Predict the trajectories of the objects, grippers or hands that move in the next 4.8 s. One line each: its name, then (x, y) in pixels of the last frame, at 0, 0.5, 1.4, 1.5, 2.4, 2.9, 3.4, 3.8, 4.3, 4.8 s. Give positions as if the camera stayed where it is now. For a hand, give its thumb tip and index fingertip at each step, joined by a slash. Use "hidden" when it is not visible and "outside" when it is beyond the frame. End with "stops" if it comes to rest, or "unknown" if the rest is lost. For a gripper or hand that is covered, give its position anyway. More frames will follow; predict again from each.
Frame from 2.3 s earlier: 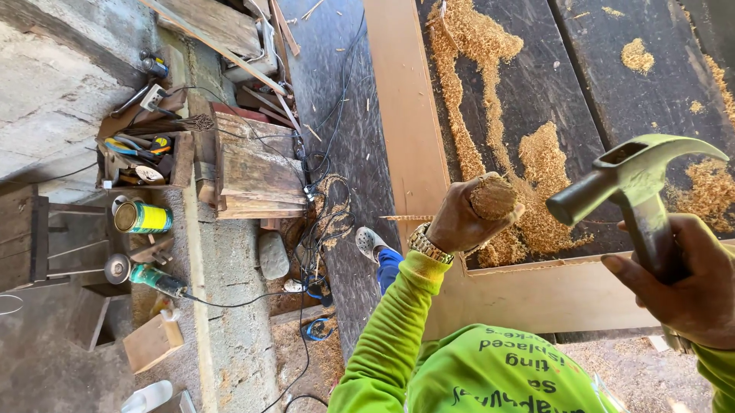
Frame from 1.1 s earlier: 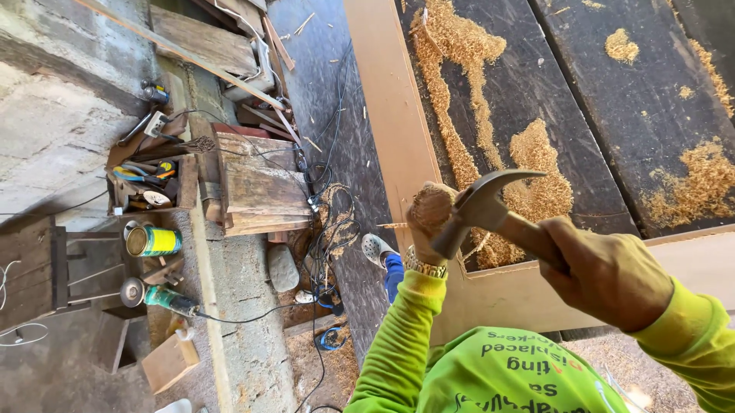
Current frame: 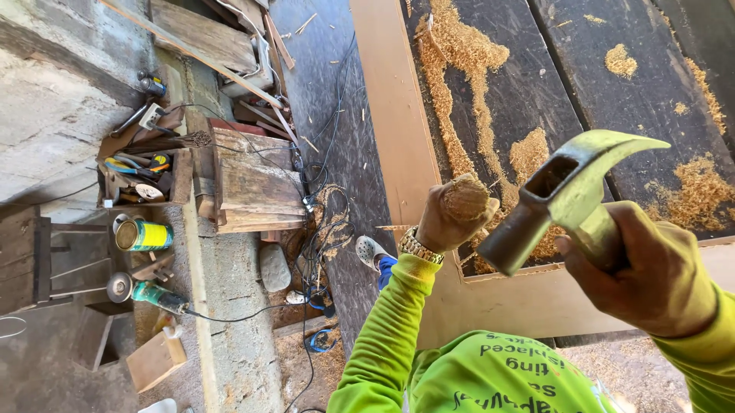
claw hammer: (586, 218) (527, 220) (575, 220) (575, 220) (561, 242) (505, 255) (548, 243) (556, 239) (577, 247) (586, 291)
wood-handled chisel: (464, 203) (449, 205) (479, 213) (479, 212) (476, 222) (462, 234) (461, 223) (475, 232) (485, 237) (471, 248)
left hand: (496, 209)/(485, 201) (472, 213)/(466, 182) (507, 229)/(498, 203) (508, 229)/(498, 201) (502, 239)/(498, 215) (498, 241)/(486, 232) (487, 229)/(481, 219) (502, 251)/(493, 223) (507, 251)/(499, 226) (500, 251)/(482, 243)
right hand: (565, 248)/(596, 243) (546, 252)/(565, 241) (571, 252)/(602, 250) (571, 252)/(602, 250) (559, 269)/(571, 253) (547, 276)/(547, 257) (558, 273)/(574, 257) (562, 265)/(581, 257) (567, 277)/(589, 270) (549, 280)/(552, 258)

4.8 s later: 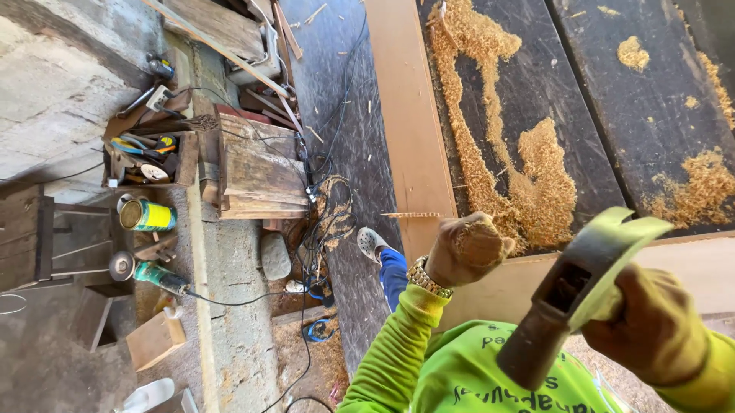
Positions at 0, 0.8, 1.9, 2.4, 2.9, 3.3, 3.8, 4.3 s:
claw hammer: (597, 293) (610, 279) hidden (515, 310) (537, 333) (557, 344) (580, 341) (567, 361)
wood-handled chisel: (478, 244) (449, 218) (445, 253) (402, 310) (419, 300) (479, 270) (572, 300) (622, 338)
left hand: (507, 249)/(490, 240) (466, 223)/(457, 205) (502, 222)/(485, 208) (442, 291)/(438, 283) (441, 310)/(429, 295) (505, 288)/(490, 274) (613, 345)/(601, 316) (634, 377)/(655, 359)
right hand: (559, 280)/(564, 258) (591, 305)/(616, 305) unknown

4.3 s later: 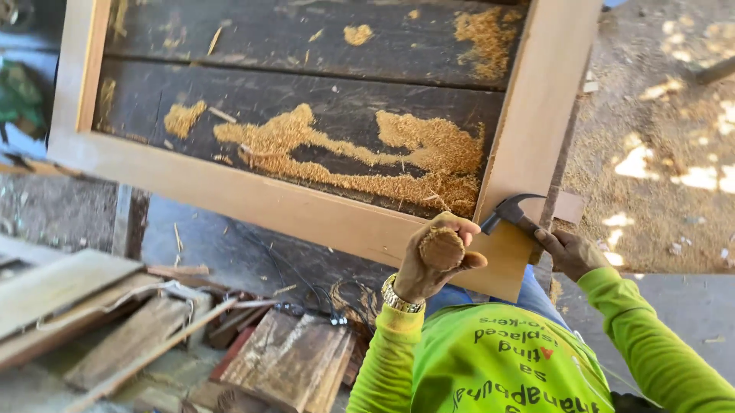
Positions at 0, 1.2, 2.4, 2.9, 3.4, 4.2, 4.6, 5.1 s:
claw hammer: (531, 226) (536, 262) stops
wood-handled chisel: (441, 249) (454, 220) (445, 242) stops
left hand: (476, 255)/(468, 230) (486, 237)/(471, 207) (486, 251)/(474, 241) stops
right hand: (540, 233)/(544, 245) (520, 289)/(536, 291) (518, 289)/(531, 287) stops

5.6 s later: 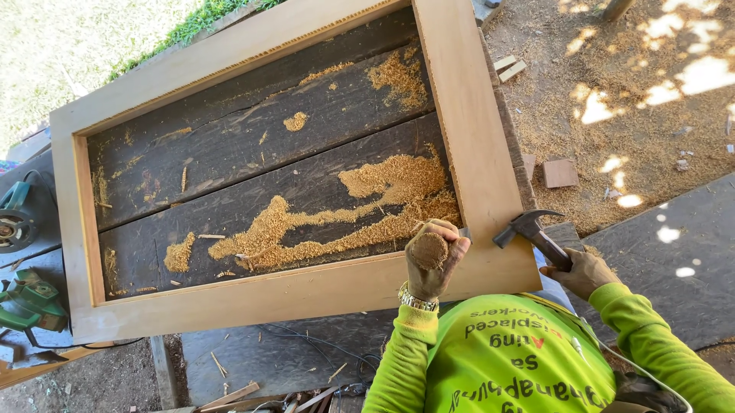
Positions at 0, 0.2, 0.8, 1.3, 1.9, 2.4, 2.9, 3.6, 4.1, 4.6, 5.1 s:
claw hammer: (544, 242) (544, 242) (543, 241) (543, 241) (556, 223) (528, 235) (502, 255) (501, 244) (492, 250) (502, 234) (510, 230)
wood-handled chisel: (432, 249) (429, 244) (436, 232) (445, 241) (450, 244) (448, 241) hidden hidden hidden (425, 238) (429, 244)
left hand: (467, 242)/(456, 239) (465, 237)/(455, 235) (471, 228)/(461, 227) (480, 234)/(467, 232) (483, 236)/(469, 234) (476, 239)/(471, 233) (485, 239)/(475, 232) (476, 245)/(470, 228) (475, 242)/(464, 223) (462, 239)/(453, 227) (469, 236)/(458, 232)
right hand: (541, 272)/(557, 268) (541, 272)/(556, 268) (544, 274)/(556, 263) (553, 276)/(559, 249) (556, 264)/(574, 233) (545, 268)/(551, 217) (535, 283)/(507, 224) (544, 274)/(514, 219) (528, 276)/(497, 219) (527, 260)/(533, 231) (532, 258)/(540, 230)

